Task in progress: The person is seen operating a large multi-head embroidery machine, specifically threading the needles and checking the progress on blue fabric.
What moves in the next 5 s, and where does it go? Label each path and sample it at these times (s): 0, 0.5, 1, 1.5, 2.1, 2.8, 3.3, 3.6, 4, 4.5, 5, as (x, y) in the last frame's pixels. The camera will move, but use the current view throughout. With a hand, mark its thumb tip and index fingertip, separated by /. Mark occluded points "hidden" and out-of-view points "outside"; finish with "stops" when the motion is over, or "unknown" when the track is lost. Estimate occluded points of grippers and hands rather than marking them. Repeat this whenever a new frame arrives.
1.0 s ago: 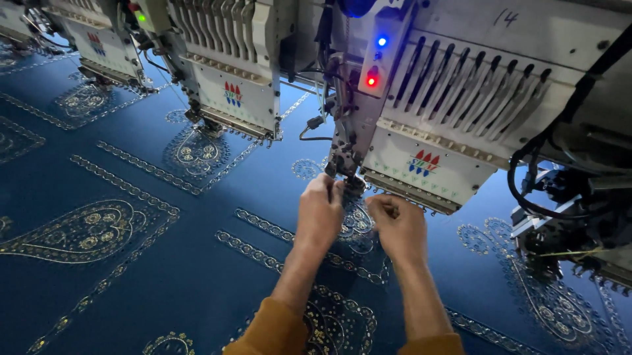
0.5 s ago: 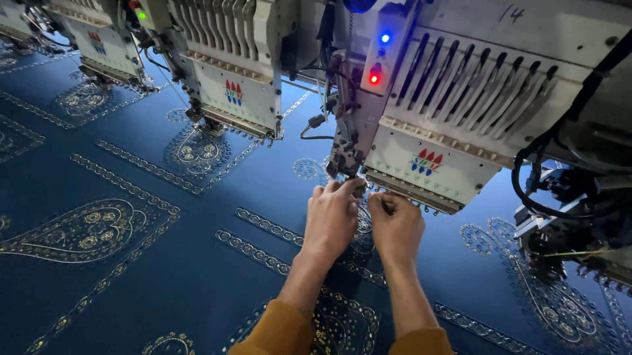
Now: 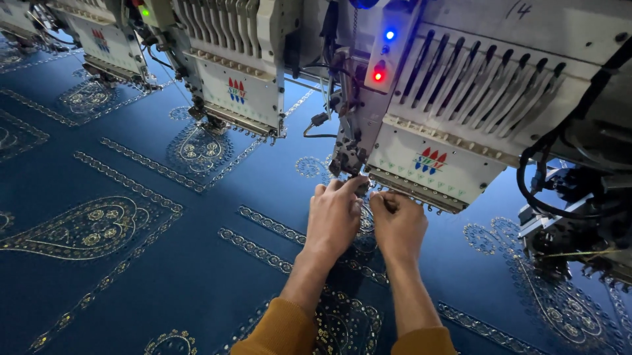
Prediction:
small metal thread snips: (389, 204) (390, 205) (390, 206) (389, 206) (388, 205) (391, 203) (390, 204) (396, 222) (385, 211) (378, 207) (380, 206)
left hand: (357, 203)/(368, 181) (359, 204)/(368, 181) (359, 204)/(367, 181) (358, 205)/(368, 182) (359, 205)/(368, 181) (360, 204)/(368, 190) (364, 189)/(369, 184) (356, 196)/(354, 192) (297, 179)/(295, 176) (266, 175)/(260, 183) (270, 175)/(265, 180)
right hand: (375, 193)/(376, 193) (376, 194)/(376, 193) (375, 194)/(376, 195) (375, 195)/(374, 196) (374, 197)/(374, 195) (380, 189)/(375, 192) (380, 189)/(374, 193) (388, 212)/(373, 194) (379, 214)/(375, 193) stops

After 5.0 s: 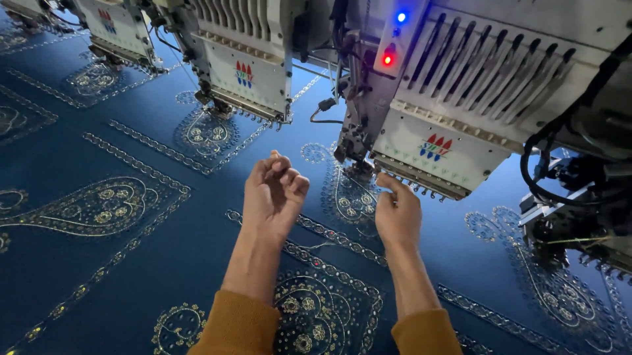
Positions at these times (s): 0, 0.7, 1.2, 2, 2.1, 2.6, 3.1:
left hand: (276, 157)/(271, 162) (304, 200)/(314, 197) (320, 193)/(327, 190) (315, 195)/(311, 198) (311, 201)/(312, 208) unknown
right hand: (384, 199)/(376, 176) (378, 187)/(362, 188) (394, 165)/(386, 161) (375, 205)/(369, 192) (369, 232)/(355, 224) outside unknown

